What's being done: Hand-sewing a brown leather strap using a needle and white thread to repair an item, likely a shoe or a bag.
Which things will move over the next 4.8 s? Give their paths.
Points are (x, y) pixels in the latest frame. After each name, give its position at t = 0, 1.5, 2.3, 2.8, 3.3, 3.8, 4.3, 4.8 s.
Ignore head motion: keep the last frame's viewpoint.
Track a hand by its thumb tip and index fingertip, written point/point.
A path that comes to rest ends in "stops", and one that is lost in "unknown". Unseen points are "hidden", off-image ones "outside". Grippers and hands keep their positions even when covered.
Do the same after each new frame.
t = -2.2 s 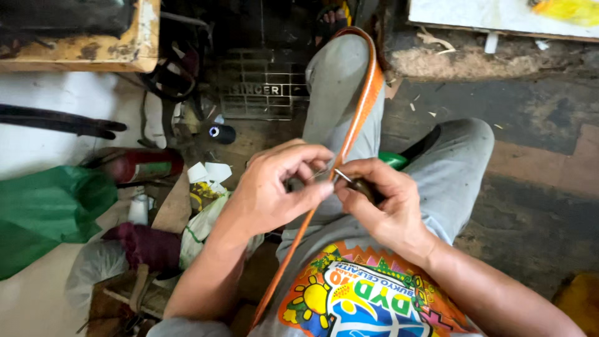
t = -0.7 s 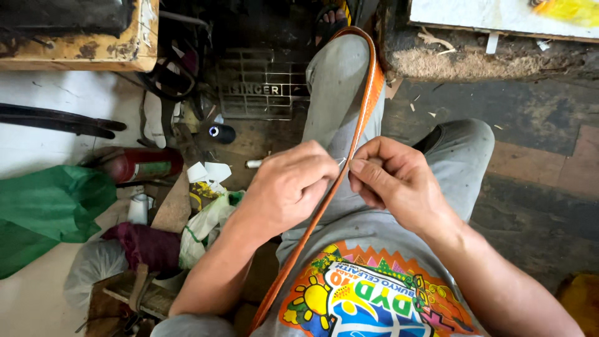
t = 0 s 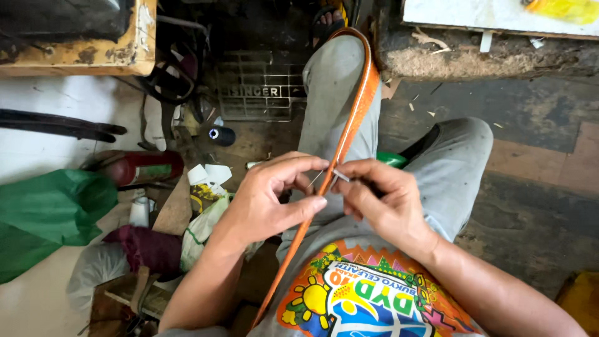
brown leather strap: (335, 164) (341, 166) (337, 169) (332, 169) (336, 164) (340, 158) (365, 91) (360, 104)
wooden-handled sewing awl: (363, 185) (367, 168) (368, 192) (363, 185) (362, 178) (371, 173) (395, 98) (397, 101)
white thread: (317, 176) (329, 165) (320, 174) (316, 178) (334, 166) (335, 161) (368, 79) (347, 99)
left hand: (323, 204)/(324, 169) (322, 172)/(330, 169) (326, 182)/(331, 177) (316, 206)/(320, 172) (319, 205)/(328, 169) (332, 208)/(337, 158) (367, 103)/(369, 69) (362, 109)/(366, 90)
right hand: (344, 186)/(335, 175) (345, 171)/(344, 175) (344, 193)/(344, 186) (344, 184)/(333, 170) (340, 175)/(343, 163) (346, 167)/(346, 155) (375, 91)/(375, 70) (373, 96)/(369, 78)

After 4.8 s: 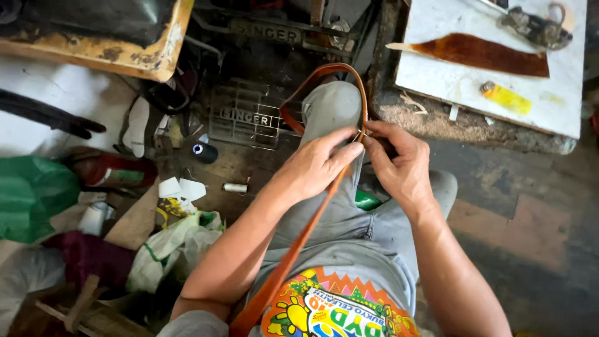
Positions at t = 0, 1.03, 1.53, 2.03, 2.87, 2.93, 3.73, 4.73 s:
brown leather strap: (358, 142) (360, 149) (325, 167) (324, 167) (337, 159) (337, 159) (351, 148) (354, 145)
wooden-handled sewing awl: (384, 146) (385, 150) (383, 154) (383, 154) (383, 154) (383, 154) (383, 154) (375, 136)
white thread: (340, 138) (317, 149) (290, 162) (299, 158) (308, 155) (305, 155) hidden (359, 130)
small white thread spool: (236, 187) (235, 192) (183, 213) (233, 196) (275, 182) (275, 182) hidden hidden
left hand: (361, 145)/(363, 132) (257, 185)/(255, 183) (200, 73)/(185, 96) unknown
right hand: (368, 138)/(367, 123) (371, 154)/(379, 136) (318, 204)/(319, 186) (292, 208)/(287, 201) (344, 197)/(342, 195) (338, 202)/(336, 201) (245, 330)/(249, 318) (367, 135)/(364, 138)

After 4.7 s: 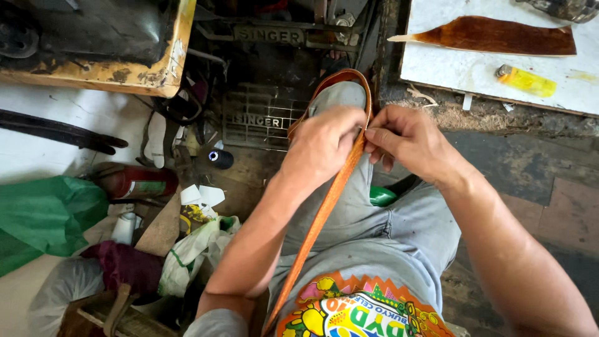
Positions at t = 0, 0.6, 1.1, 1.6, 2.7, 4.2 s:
wooden-handled sewing awl: (382, 134) (383, 143) (384, 151) (385, 144) hidden (389, 146)
white thread: (363, 129) (357, 132) (341, 149) (342, 152) hidden hidden
left hand: (351, 129)/(365, 124) (352, 134)/(363, 123) (365, 156)/(354, 138) (358, 156)/(358, 138) (359, 133)/(363, 142) (364, 153)/(359, 139)
right hand: (372, 134)/(369, 136) (359, 145)/(365, 136) (374, 147)/(366, 138) (372, 141)/(362, 135) (373, 130)/(370, 133) (373, 142)/(369, 136)

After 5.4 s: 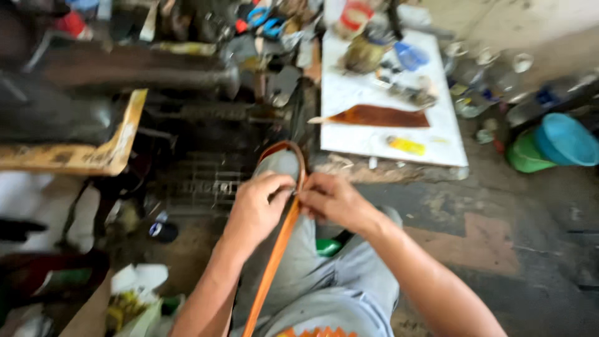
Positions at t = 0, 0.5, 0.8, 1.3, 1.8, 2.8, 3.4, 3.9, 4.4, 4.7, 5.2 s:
left hand: (288, 193)/(294, 193) (286, 202)/(296, 204) (291, 201)/(292, 194) (299, 216)/(290, 206) (296, 215)/(294, 203) (285, 199)/(292, 193) (289, 203)/(293, 194) (294, 222)/(289, 207) (292, 219)/(293, 212) (281, 216)/(281, 203) (282, 199)/(291, 197)
right hand: (303, 197)/(300, 198) (300, 194)/(302, 198) (300, 204)/(301, 199) (306, 210)/(299, 202) (306, 205)/(300, 200) (299, 201)/(299, 203) (297, 209)/(298, 203) (305, 210)/(299, 204) (303, 202)/(299, 197) (303, 202)/(303, 199) (298, 203)/(298, 206)

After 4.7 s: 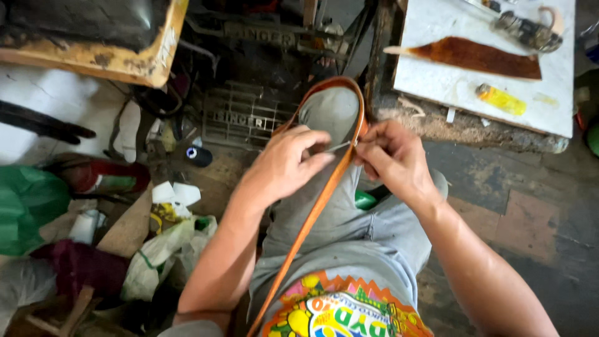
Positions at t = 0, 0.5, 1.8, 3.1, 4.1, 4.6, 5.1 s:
wooden-handled sewing awl: (378, 145) (372, 144) (370, 161) (377, 158) (368, 163) (372, 158) (372, 152)
white thread: (337, 147) (348, 140) hidden hidden hidden hidden hidden
left hand: (337, 159)/(337, 144) (338, 140)/(349, 139) (347, 166)/(343, 151) (339, 154)/(341, 159) (346, 167)/(340, 161) (345, 169)/(343, 158) (346, 170)/(342, 165)
right hand: (361, 147)/(361, 144) (355, 147)/(354, 151) (358, 157)/(350, 152) (356, 151)/(356, 152) (358, 159)/(350, 156) (356, 158)/(349, 153) (357, 153)/(352, 152)

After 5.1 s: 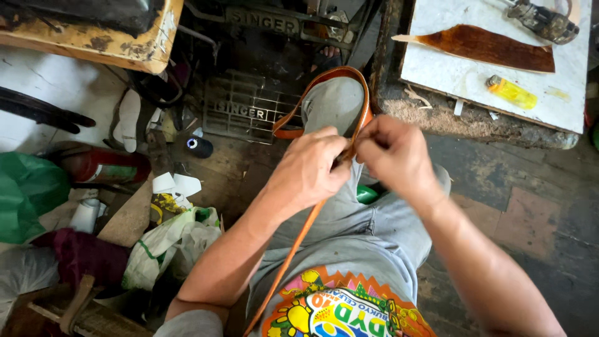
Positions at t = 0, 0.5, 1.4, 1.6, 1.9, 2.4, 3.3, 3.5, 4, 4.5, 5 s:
wooden-handled sewing awl: (377, 143) (379, 141) (376, 170) (375, 169) (376, 163) (374, 150) (377, 150) (376, 154) (373, 164) (373, 162) (373, 158)
white thread: hidden (344, 144) (339, 153) (338, 154) (337, 157) (351, 143) hidden hidden (337, 158) (340, 154) (344, 150)
left hand: (350, 161)/(345, 156) (338, 153)/(346, 150) (344, 151)/(353, 146) (344, 170)/(347, 149) (341, 174)/(346, 147) (344, 169)/(348, 147) (337, 148)/(352, 156) (345, 148)/(354, 143) (338, 172)/(343, 148) (341, 173)/(345, 150) (336, 164)/(340, 147)
right hand: (361, 144)/(357, 143) (363, 141)/(357, 149) (352, 166)/(355, 158) (358, 164)/(354, 155) (363, 157)/(355, 149) (360, 152)/(357, 141) (358, 147)/(357, 150) (353, 155)/(357, 146) (360, 161)/(354, 153) (362, 158)/(354, 151) (356, 156)/(358, 142)

